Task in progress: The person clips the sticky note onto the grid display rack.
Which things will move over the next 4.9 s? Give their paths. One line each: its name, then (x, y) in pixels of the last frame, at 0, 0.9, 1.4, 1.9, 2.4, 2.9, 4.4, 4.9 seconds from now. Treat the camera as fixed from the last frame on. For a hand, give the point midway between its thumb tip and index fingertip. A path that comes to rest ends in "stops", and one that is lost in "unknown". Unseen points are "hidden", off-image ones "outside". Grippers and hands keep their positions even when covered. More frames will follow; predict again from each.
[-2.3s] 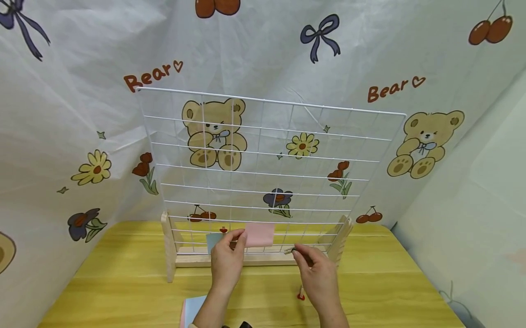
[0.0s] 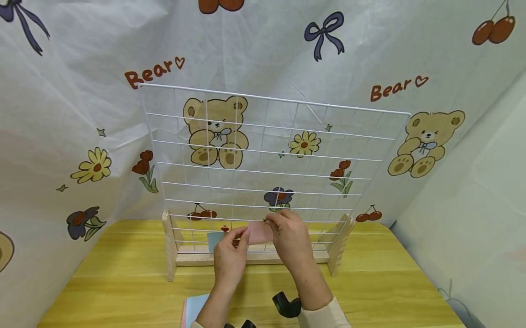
blue sticky note: (196, 308) (196, 308) (196, 308) (196, 308) (196, 308) (196, 308) (196, 308) (208, 315)
left hand: (251, 232) (249, 231) (250, 232) (252, 233) (253, 235) (250, 240) (208, 312) (207, 313)
right hand: (270, 220) (271, 219) (274, 232) (279, 249) (290, 262) (301, 270) (322, 279) (317, 284)

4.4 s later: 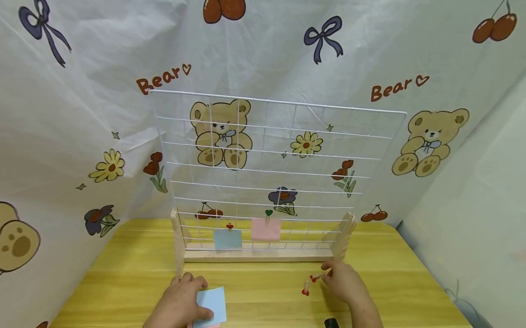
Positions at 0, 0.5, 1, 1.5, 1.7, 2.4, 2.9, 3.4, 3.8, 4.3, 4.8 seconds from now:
right hand: (325, 276) (320, 281) (310, 290) (307, 294) (306, 296) (306, 293) (306, 290) stops

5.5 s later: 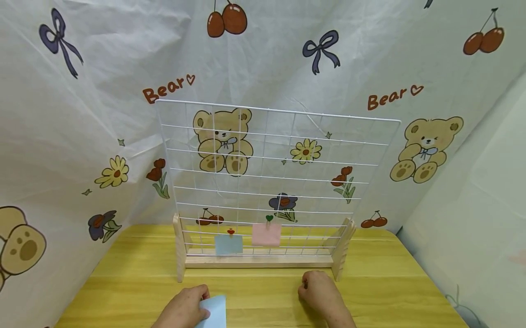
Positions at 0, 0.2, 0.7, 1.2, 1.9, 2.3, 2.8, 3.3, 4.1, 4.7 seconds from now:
blue sticky note: (214, 313) (213, 312) (211, 311) (212, 308) (212, 304) (214, 297) (212, 289) (211, 279) (212, 267) (215, 259)
left hand: (212, 313) (211, 312) (210, 307) (211, 299) (211, 293) (209, 287) (205, 279) (204, 271) (198, 261) (206, 249)

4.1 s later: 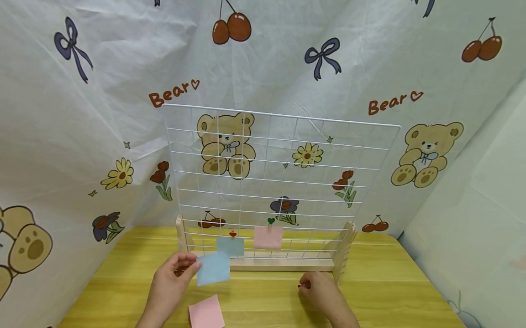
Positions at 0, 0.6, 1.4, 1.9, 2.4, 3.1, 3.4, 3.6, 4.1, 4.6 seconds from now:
blue sticky note: (214, 269) (217, 260) (224, 239) (225, 228) (226, 222) stops
left hand: (201, 262) (208, 250) (214, 230) (217, 221) (217, 215) stops

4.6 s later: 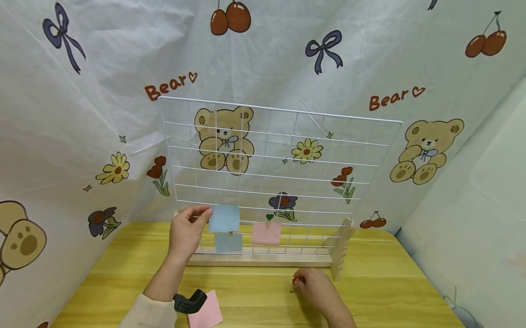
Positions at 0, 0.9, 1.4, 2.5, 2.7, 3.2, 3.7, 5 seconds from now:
wooden clip with red heart: (293, 285) (268, 269) (255, 249) (239, 213) (236, 209) (230, 204) stops
right hand: (297, 285) (273, 271) (261, 253) (243, 214) (240, 210) (235, 204) stops

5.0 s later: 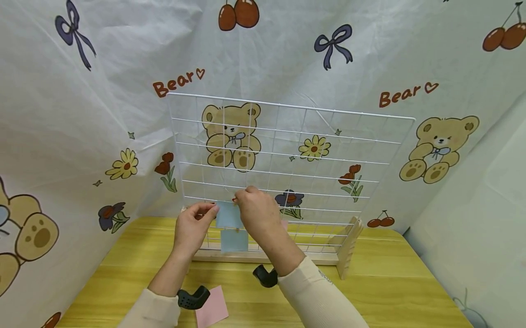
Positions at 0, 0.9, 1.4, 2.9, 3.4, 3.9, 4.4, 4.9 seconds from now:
left hand: (220, 209) (220, 210) (221, 213) (228, 231) (229, 243) (228, 251) (227, 261) (224, 271)
right hand: (238, 201) (238, 200) (238, 201) (249, 243) (255, 257) (263, 268) (273, 275) (283, 276)

